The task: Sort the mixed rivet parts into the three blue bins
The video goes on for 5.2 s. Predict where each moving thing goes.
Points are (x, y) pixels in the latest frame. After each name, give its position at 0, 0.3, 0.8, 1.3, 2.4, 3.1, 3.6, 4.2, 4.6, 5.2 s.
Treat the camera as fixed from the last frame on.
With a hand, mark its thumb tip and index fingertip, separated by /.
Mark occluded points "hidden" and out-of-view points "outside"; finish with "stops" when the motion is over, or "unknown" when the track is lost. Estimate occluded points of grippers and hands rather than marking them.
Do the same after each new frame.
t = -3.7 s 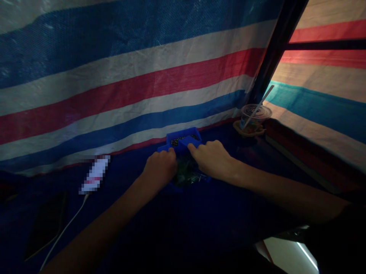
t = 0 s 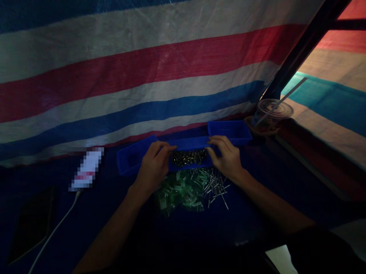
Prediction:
blue plastic bin: (136, 155) (136, 155) (136, 155) (136, 155) (136, 157) (145, 148) stops
blue plastic bin: (189, 153) (195, 149) (211, 140) (198, 124) (184, 141) stops
left hand: (169, 151)/(175, 147) (176, 160)/(183, 156) (181, 153)/(180, 137) (202, 152)/(196, 139) (166, 162)/(156, 146) (171, 155)/(167, 140) (170, 152)/(164, 139) (170, 152)/(164, 137) (170, 153)/(165, 138) (175, 187)/(171, 169)
right hand: (207, 147)/(206, 143) (217, 149)/(217, 147) (233, 138)/(236, 138) (216, 102)/(211, 92) (204, 134)/(208, 126) (200, 135)/(200, 124) (201, 136)/(201, 127) (202, 139)/(201, 130) (202, 138)/(202, 131) (210, 167)/(210, 159)

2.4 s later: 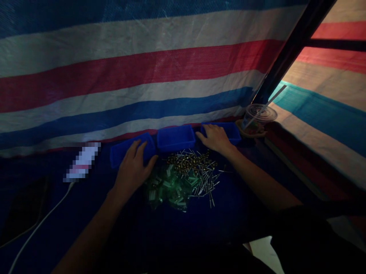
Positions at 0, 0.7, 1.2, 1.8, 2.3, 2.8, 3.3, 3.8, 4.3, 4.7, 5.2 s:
blue plastic bin: (130, 151) (140, 144) stops
blue plastic bin: (224, 133) (216, 127) (216, 129) (215, 131) stops
left hand: (158, 156)/(149, 142) (164, 151)/(161, 137) (163, 149)/(159, 137) (163, 148)/(159, 134) (163, 149)/(159, 136) (165, 181)/(163, 164) (170, 168)/(171, 159) (169, 168)/(170, 160) (169, 168)/(171, 164) (163, 165)/(170, 163) (158, 167)/(165, 163)
right hand: (196, 132)/(201, 126) (192, 134)/(193, 124) (193, 135)/(194, 126) (194, 137)/(194, 129) (194, 137)/(195, 131) (200, 164)/(201, 157) (195, 154)/(197, 149) (195, 154)/(200, 152) (200, 150)/(207, 159) (193, 162)/(194, 161) (198, 154)/(198, 148)

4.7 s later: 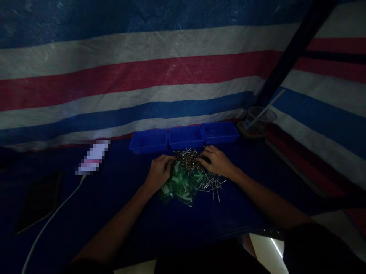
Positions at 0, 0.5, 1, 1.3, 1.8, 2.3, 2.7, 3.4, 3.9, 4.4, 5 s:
left hand: (171, 161)/(177, 160) (166, 164)/(172, 160) (169, 161)/(171, 155) (169, 161)/(172, 159) (170, 158)/(171, 157) (181, 161)/(181, 168) (182, 161)/(183, 166) (182, 163)/(181, 168) (183, 163)/(181, 168) (184, 168)/(179, 165) (172, 155)/(177, 153)
right hand: (199, 160)/(200, 159) (203, 152)/(203, 147) (204, 153)/(202, 151) (188, 155)/(187, 153) (187, 163)/(184, 158) (186, 166)/(186, 163) (186, 166)/(185, 165) (185, 168)/(186, 168) (185, 166)/(187, 170) (202, 131)/(200, 132) (181, 158)/(181, 158)

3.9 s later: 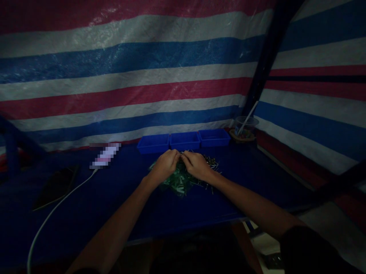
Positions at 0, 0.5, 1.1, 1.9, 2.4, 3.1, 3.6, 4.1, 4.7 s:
small green parts bag: hidden hidden (177, 149) (154, 144) hidden hidden hidden hidden hidden
small green parts bag: hidden hidden hidden (159, 165) (169, 154) hidden hidden hidden hidden
small green parts bag: hidden hidden hidden hidden hidden (165, 167) (173, 146) (155, 125) hidden
left hand: (179, 155)/(178, 161) (181, 162)/(177, 161) (170, 145)/(175, 147) (157, 164)/(155, 160) (168, 153)/(168, 152) (162, 165)/(163, 161) (170, 158)/(174, 160) unknown
right hand: (182, 157)/(183, 162) (194, 127)/(193, 129) (178, 151)/(179, 152) (178, 152)/(174, 148) (175, 144)/(173, 152) (167, 149)/(166, 146) (176, 145)/(177, 148) (166, 130)/(160, 120) (175, 153)/(174, 154)

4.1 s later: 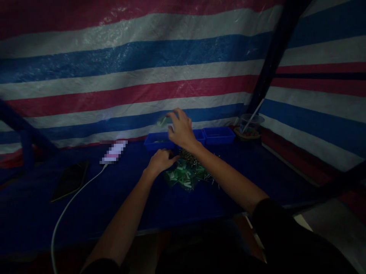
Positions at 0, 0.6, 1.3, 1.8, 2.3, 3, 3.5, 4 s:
small green parts bag: hidden hidden (177, 160) (174, 150) (182, 142) hidden hidden hidden
small green parts bag: hidden hidden hidden hidden hidden (173, 164) (181, 156) (180, 153)
right hand: (175, 127)/(168, 117) (182, 150)/(181, 151) (180, 153)/(179, 154) (178, 150)/(178, 154) (187, 138)/(186, 137) (179, 167)/(177, 164) (186, 155)/(183, 157) (183, 156)/(177, 152)

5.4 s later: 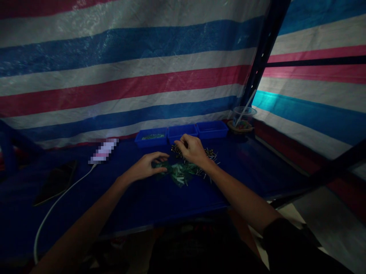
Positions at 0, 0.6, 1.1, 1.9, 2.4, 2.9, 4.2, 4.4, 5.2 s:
small green parts bag: (162, 163) (163, 158) (177, 139) (167, 139) (152, 111) hidden hidden hidden hidden
small green parts bag: hidden hidden hidden hidden (162, 170) (160, 156) hidden hidden hidden
left hand: (167, 170)/(170, 158) (166, 162)/(164, 154) (171, 154)/(170, 149) (168, 155)/(172, 150) (164, 157)/(163, 155) (162, 159)/(160, 153) (168, 156)/(165, 150) (165, 156)/(167, 158) (181, 179)/(175, 174)
right hand: (175, 141)/(184, 147) (167, 152)/(174, 156) (180, 141)/(182, 137) (169, 142)/(173, 138) (158, 116)/(156, 112) (175, 146)/(176, 149) (175, 148)/(175, 152) (168, 150)/(169, 150) (161, 134)/(160, 126)

